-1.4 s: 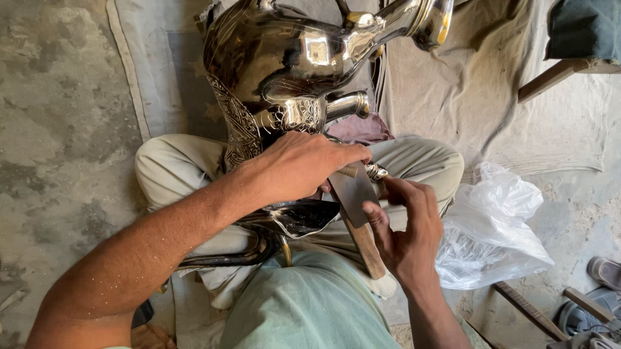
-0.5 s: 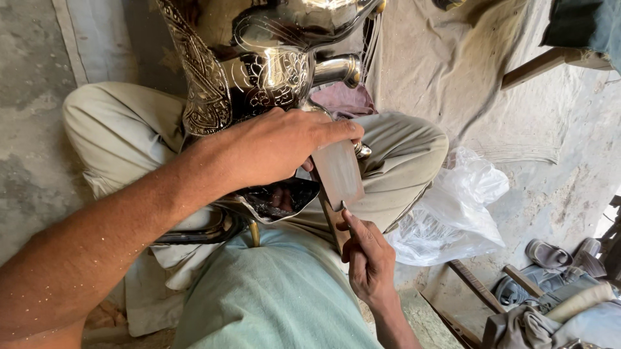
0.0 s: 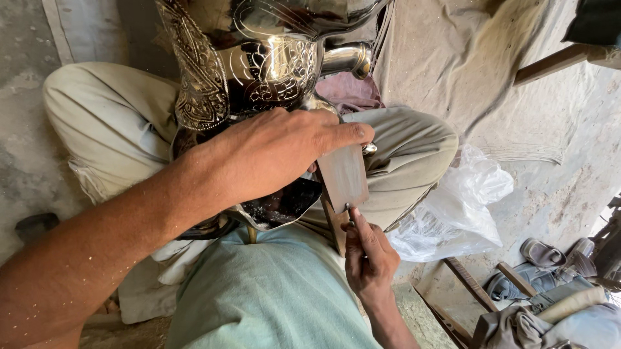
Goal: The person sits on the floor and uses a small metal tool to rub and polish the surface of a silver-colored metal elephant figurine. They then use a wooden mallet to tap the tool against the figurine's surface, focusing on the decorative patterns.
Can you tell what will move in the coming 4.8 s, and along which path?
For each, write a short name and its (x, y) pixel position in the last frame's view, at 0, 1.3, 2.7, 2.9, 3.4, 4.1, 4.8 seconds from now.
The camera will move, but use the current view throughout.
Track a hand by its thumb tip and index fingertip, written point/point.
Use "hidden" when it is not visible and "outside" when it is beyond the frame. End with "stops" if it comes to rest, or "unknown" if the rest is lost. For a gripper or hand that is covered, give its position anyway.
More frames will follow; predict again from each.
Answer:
rectangular sharpening stone: (343, 174) (347, 173) (361, 161) (357, 162) stops
small wooden-handled engraving chisel: (352, 219) (367, 233) (377, 229) (377, 199) (379, 226) (378, 200) (382, 185)
left hand: (326, 140)/(372, 127) (346, 145)/(383, 133) (346, 140)/(382, 127) (352, 136)/(390, 126) (353, 138)/(389, 126) (352, 140)/(385, 129) (352, 138)/(391, 127)
right hand: (351, 230)/(357, 209) (361, 205)/(361, 194) (368, 202)/(367, 194) (366, 185)/(362, 175) (368, 198)/(367, 190) (365, 190)/(362, 188) (372, 173)/(368, 162)

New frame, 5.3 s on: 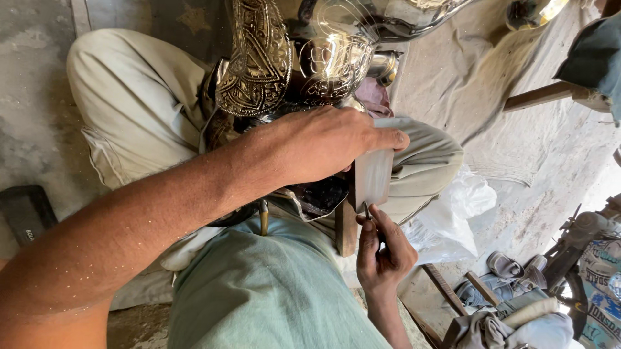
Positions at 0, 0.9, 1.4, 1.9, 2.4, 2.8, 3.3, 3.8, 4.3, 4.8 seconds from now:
small wooden-handled engraving chisel: (374, 229) (381, 220) (383, 231) (387, 207) (388, 218) (390, 225) (385, 233) (391, 211) (395, 204) (387, 236)
left hand: (365, 143)/(406, 139) (383, 150)/(410, 143) (369, 150)/(407, 139) (367, 143)/(407, 137) (371, 146)/(404, 137) (372, 144)/(408, 137) (377, 142)/(418, 132) (380, 142)/(416, 134) (378, 148)/(408, 138) (389, 147)/(424, 136)
right hand: (371, 222)/(376, 205) (377, 201)/(379, 193) (377, 203)/(378, 193) (380, 196)/(386, 189) (378, 194)/(380, 194) (379, 196)/(382, 195) (380, 202)/(383, 201) (380, 191)/(381, 194) (382, 189)/(386, 190) (378, 202)/(382, 205)

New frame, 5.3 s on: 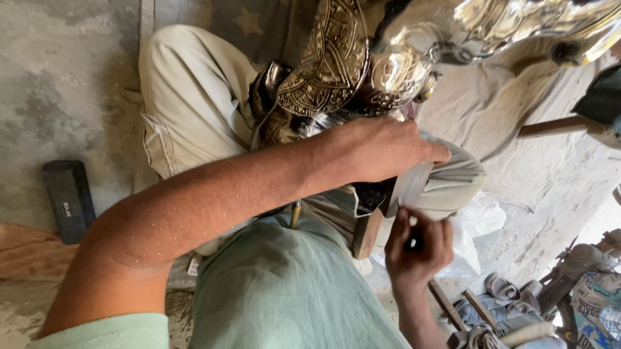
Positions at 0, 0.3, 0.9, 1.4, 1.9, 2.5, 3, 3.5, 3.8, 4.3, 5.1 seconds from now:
rectangular sharpening stone: (408, 182) (407, 180) (404, 184) (405, 181) (405, 179) (406, 177) (410, 180) (411, 177) (412, 176) (29, 4) (115, 84)
small wooden-handled engraving chisel: (413, 233) (413, 218) (397, 244) (403, 229) (403, 242) (408, 228) (411, 233) (414, 227) (449, 217) (435, 251) (342, 227)
left hand: (417, 161)/(452, 151) (401, 155)/(446, 151) (410, 161)/(438, 152) (402, 161)/(436, 153) (409, 159)/(439, 152) (421, 162)/(429, 159) (421, 158)/(453, 150) (417, 159)/(447, 153) (405, 141)/(451, 140) (42, 23)/outside (338, 239)/(349, 212)
right hand: (404, 203)/(408, 206) (399, 215)/(414, 209) (394, 233)/(400, 220) (403, 210)/(404, 202) (404, 209)/(406, 201) (408, 204)/(406, 197) (408, 202)/(407, 197) (413, 201)/(413, 195) (434, 194)/(438, 181) (451, 232)/(469, 217) (362, 250)/(385, 243)

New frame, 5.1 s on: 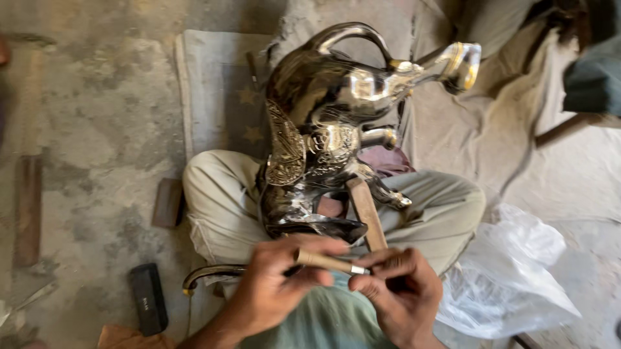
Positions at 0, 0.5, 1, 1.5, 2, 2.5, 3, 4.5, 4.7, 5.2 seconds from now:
small wooden-handled engraving chisel: (332, 263) (247, 121) (337, 108) (372, 128) (331, 112) (294, 121) (299, 117) (392, 123) (390, 136) (336, 80)
wooden block mallet: (369, 221) (376, 235) (493, 199) (491, 183) (385, 90) (363, 86) (379, 42) (446, 127) (471, 138) (467, 129)
left hand: (326, 272)/(329, 246) (270, 135)/(254, 116) (353, 135)/(346, 96) (339, 123)/(369, 112) (343, 127)/(337, 92) (318, 121)/(299, 129) (324, 121)/(307, 124) (371, 115)/(385, 109) (371, 126)/(389, 121) (345, 104)/(337, 82)
right hand: (359, 283)/(382, 273) (375, 278)/(386, 257) (434, 233)/(467, 216) (439, 198)/(465, 185) (453, 113)/(457, 91) (429, 94)/(420, 64) (453, 78)/(445, 66) (403, 186)/(426, 171) (405, 199)/(435, 179) (421, 188)/(455, 165)

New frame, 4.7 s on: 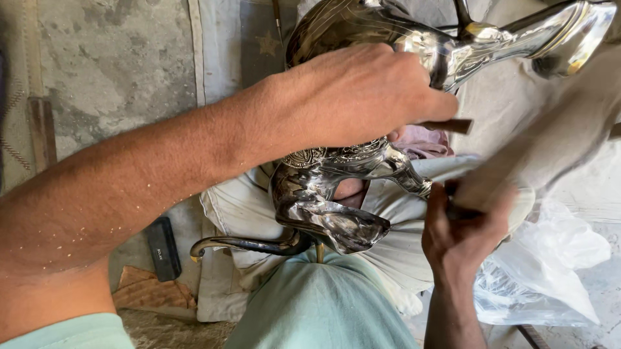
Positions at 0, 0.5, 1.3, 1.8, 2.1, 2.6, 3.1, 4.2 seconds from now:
small wooden-handled engraving chisel: (437, 124) (380, 49) (388, 70) (415, 95) (378, 67) (410, 74) (334, 93) (341, 84)
wooden block mallet: (543, 136) (545, 126) (600, 28) (525, 102) (555, 70) outside (388, 49) (429, 39)
left hand: (414, 109)/(440, 105) (387, 85)/(381, 53) (392, 100)/(387, 62) (385, 81)/(424, 79) (391, 99)/(378, 68) (400, 107)/(403, 70) (352, 105)/(340, 98) (358, 103)/(345, 92)
right hand: (437, 194)/(480, 177) (461, 189)/(511, 168) (527, 102)/outside (510, 160)/(555, 132) (512, 159)/(561, 120) (531, 134)/outside (549, 77)/(520, 23) (545, 44)/(528, 11)

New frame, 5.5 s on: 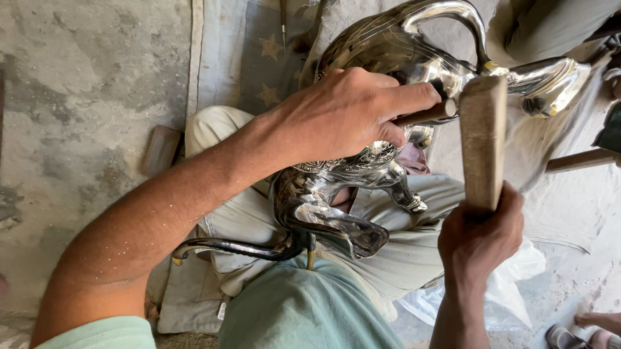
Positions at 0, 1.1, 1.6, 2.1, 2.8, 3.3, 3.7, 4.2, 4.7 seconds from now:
small wooden-handled engraving chisel: (422, 115) (411, 96) (384, 90) (379, 92) (372, 95) (377, 107) (442, 141) (423, 162) (352, 127)
wooden block mallet: (483, 150) (541, 99) (585, 63) (392, 123) (484, 35) (484, 83) (536, 145) (536, 226) (512, 120)
left hand: (404, 123)/(435, 99) (400, 120)/(416, 80) (392, 118)/(380, 96) (364, 140)/(351, 129) (386, 128)/(366, 110) (390, 138)/(366, 121) (408, 121)/(435, 116) (400, 135)/(416, 137) (377, 142)/(362, 111)
right hand: (479, 205)/(492, 191) (543, 161)/(557, 139) (569, 133)/(569, 101) (489, 120)/(488, 92) (584, 101)/(563, 90) (590, 141)/(576, 99) (478, 197)/(511, 188) (473, 216)/(496, 215) (551, 181)/(548, 175)

